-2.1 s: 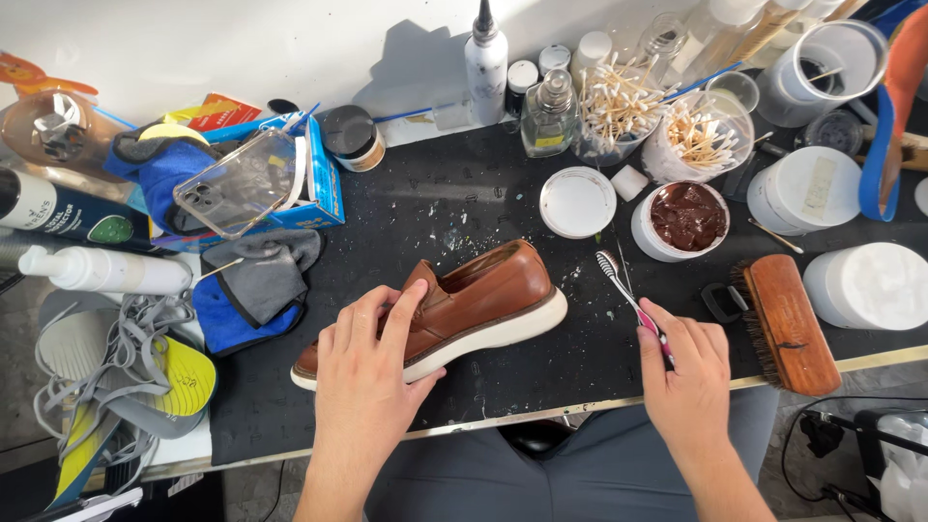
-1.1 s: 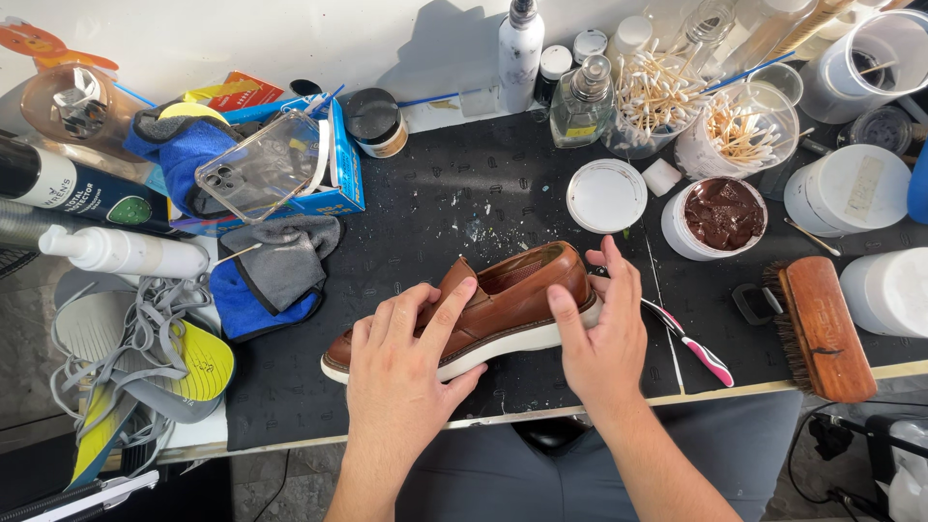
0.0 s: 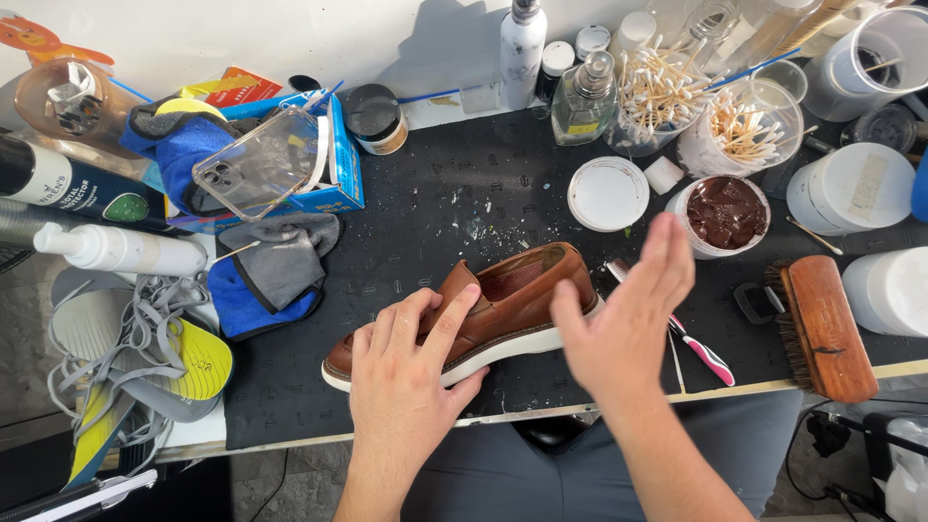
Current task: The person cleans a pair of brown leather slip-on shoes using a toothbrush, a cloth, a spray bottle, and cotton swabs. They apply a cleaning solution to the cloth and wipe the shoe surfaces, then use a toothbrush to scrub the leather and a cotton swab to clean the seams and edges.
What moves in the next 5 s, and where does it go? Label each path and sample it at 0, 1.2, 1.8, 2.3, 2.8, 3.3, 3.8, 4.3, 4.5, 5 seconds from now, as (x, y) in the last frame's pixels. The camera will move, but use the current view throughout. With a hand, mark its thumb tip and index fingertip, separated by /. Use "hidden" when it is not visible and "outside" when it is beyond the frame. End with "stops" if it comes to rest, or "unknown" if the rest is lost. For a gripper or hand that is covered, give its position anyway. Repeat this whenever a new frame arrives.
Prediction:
brown leather slip-on shoe: (471, 315) (478, 318) (483, 320) (470, 304) (471, 299) (472, 299) (471, 298) (471, 300) (479, 297) (482, 293)
pink and white toothbrush: (676, 328) (786, 269) (789, 263) (617, 320) (578, 314) (590, 300) (614, 287) (659, 311) (669, 319) (694, 300)
left hand: (481, 376)/(472, 286) (589, 300)/(571, 279) (571, 278)/(564, 270) (544, 248)/(548, 247) (540, 243)/(544, 239) (541, 240)/(538, 245) (538, 238)/(537, 242) (539, 238)/(538, 243) (542, 234)/(542, 242) (544, 233)/(546, 238)
right hand: (555, 285)/(661, 216) (790, 285)/(792, 271) (789, 284)/(794, 268) (617, 337)/(625, 317) (596, 322)/(600, 304) (595, 314)/(601, 296) (602, 310)/(607, 292) (666, 329)/(672, 312) (679, 335)/(683, 317) (796, 300)/(809, 286)

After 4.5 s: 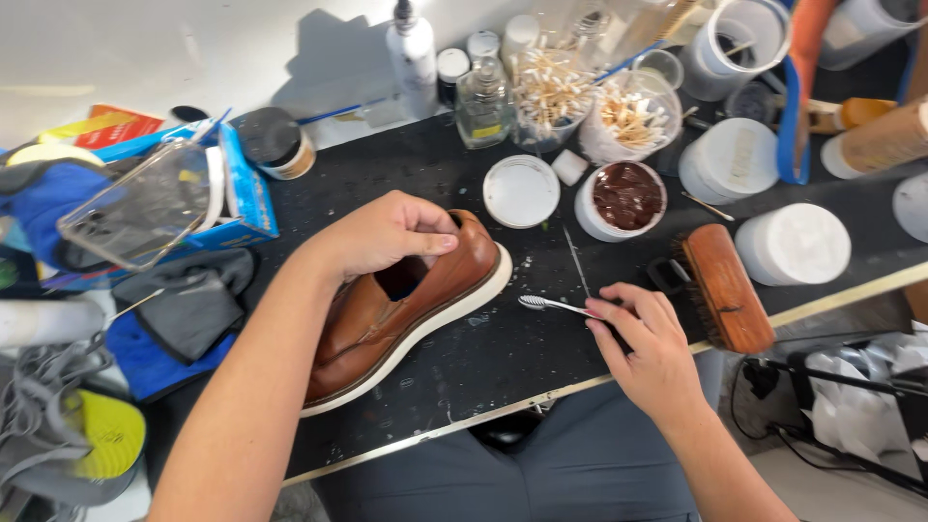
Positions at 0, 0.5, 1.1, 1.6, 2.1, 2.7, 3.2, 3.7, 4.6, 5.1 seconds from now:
pink and white toothbrush: (580, 310) (598, 292) stops
right hand: (598, 321)/(598, 304) (693, 273)/(701, 258) (636, 267)/(642, 237) (633, 243)/(631, 215) (487, 313)/(472, 270) (463, 312)/(457, 262) (467, 300)/(464, 257) (468, 307)/(464, 258) (449, 319)/(445, 264) (431, 324)/(428, 275)

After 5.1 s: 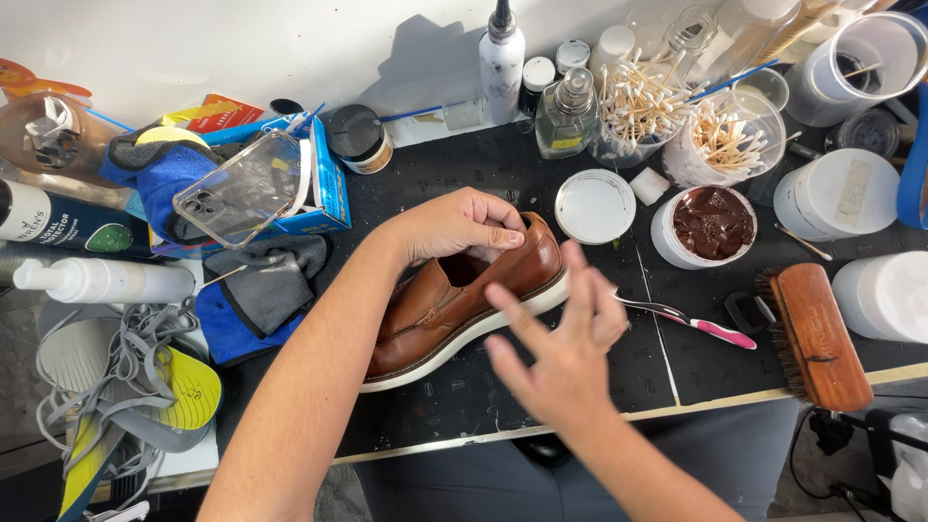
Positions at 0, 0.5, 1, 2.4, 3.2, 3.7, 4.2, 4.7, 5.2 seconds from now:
brown leather slip-on shoe: (454, 304) (455, 304) (462, 304) (458, 305) (452, 310) (475, 296) (482, 316) (487, 318) (489, 320)
left hand: (520, 237)/(522, 243) (520, 237)/(519, 247) (520, 235)/(521, 245) (522, 233)/(530, 245) (522, 245)/(518, 264) (502, 309)/(490, 238) (480, 377)/(440, 300) (478, 387)/(444, 307) (477, 393)/(444, 313)
right hand: (498, 326)/(502, 278) (530, 306)/(536, 263) (514, 316)/(520, 277) (502, 323)/(507, 280) (544, 291)/(560, 237) (536, 327)/(612, 233) (498, 351)/(519, 294) (494, 362)/(505, 312) (524, 338)/(524, 299)

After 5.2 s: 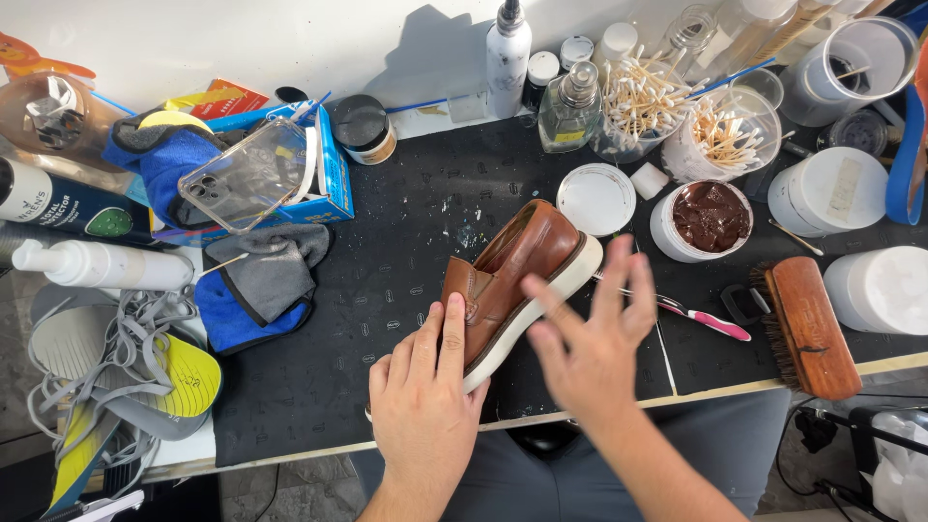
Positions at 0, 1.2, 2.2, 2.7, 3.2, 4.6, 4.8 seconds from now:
brown leather slip-on shoe: (493, 304) (499, 312) (489, 320) (501, 320) (499, 307) (495, 342) (510, 375)
left hand: (480, 379)/(450, 297) (476, 392)/(465, 307) (457, 383)/(459, 290) (465, 322)/(445, 260) (482, 353)/(462, 289) (564, 460)/(506, 385) (537, 492)/(517, 460)
right hand: (528, 323)/(529, 284) (560, 293)/(576, 246) (620, 302)/(644, 253) (571, 434)/(557, 369) (516, 373)/(504, 321) (624, 344)/(647, 279) (632, 366)/(644, 299)

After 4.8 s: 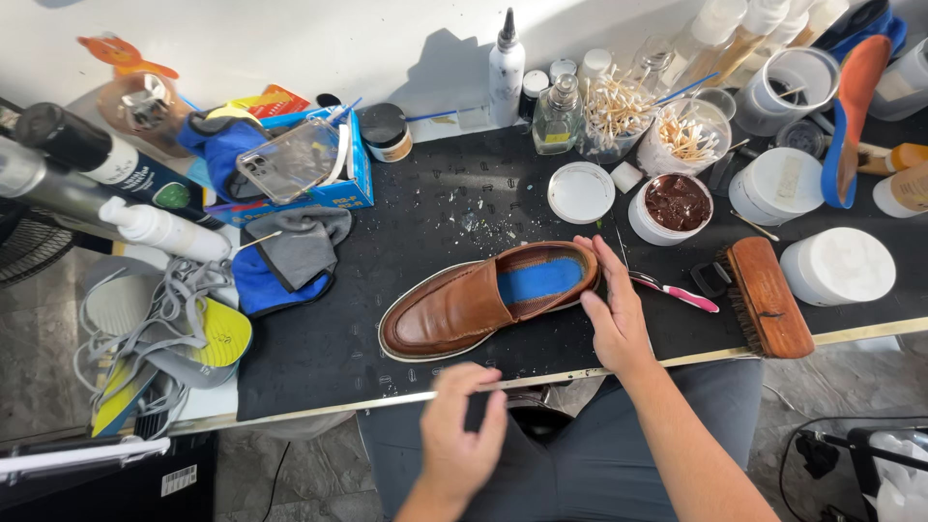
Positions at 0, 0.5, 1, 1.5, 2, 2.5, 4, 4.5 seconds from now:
brown leather slip-on shoe: (486, 299) (487, 333) (480, 325) (480, 323) (478, 335) (476, 335) (483, 317) (529, 273)
left hand: (504, 394)/(487, 360) (437, 391)/(390, 317) (422, 372)/(369, 316) (420, 367)/(356, 316) (491, 354)/(405, 311) (393, 357)/(346, 316) (475, 403)/(405, 356) (537, 426)/(544, 393)
right hand: (588, 290)/(598, 232) (599, 298)/(598, 259) (571, 332)/(607, 267) (574, 330)/(608, 269) (566, 341)/(603, 273) (570, 341)/(604, 272) (543, 302)/(582, 240) (568, 370)/(626, 298)

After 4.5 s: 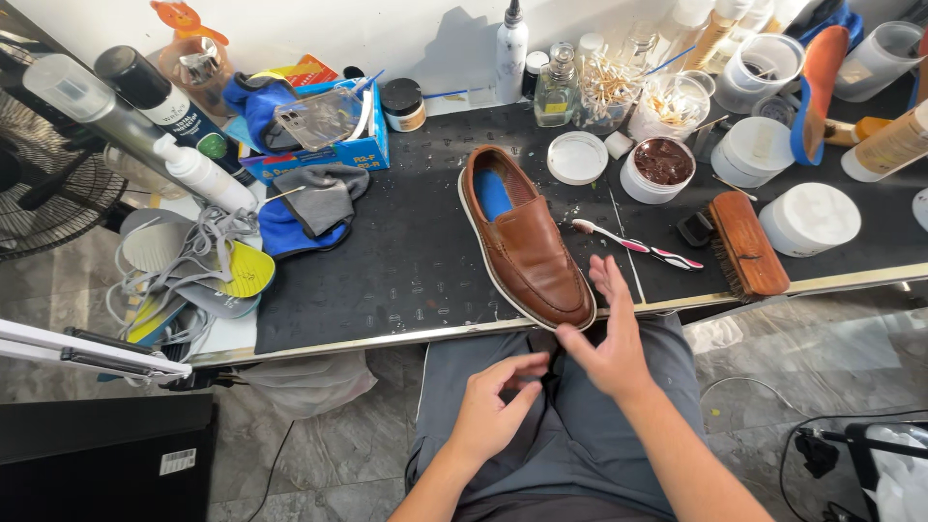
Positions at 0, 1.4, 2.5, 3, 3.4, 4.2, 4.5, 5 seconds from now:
brown leather slip-on shoe: (525, 239) (475, 288) (458, 270) (457, 267) (439, 253) stops
brown leather slip-on shoe: hidden outside (509, 206) (508, 218) (510, 240) stops
left hand: (536, 385)/(542, 353) outside (390, 174)/(381, 169) (442, 251)/(425, 245) (400, 224)/(399, 210) (393, 311)/(390, 261) (401, 307)/(394, 260) (406, 307)/(394, 261)
right hand: (564, 328)/(612, 257) (552, 334)/(547, 239) (578, 240)/(578, 210) (556, 268)/(568, 231) (541, 311)/(562, 271) (543, 338)/(572, 275) (544, 340)/(560, 293) (542, 334)/(529, 319)

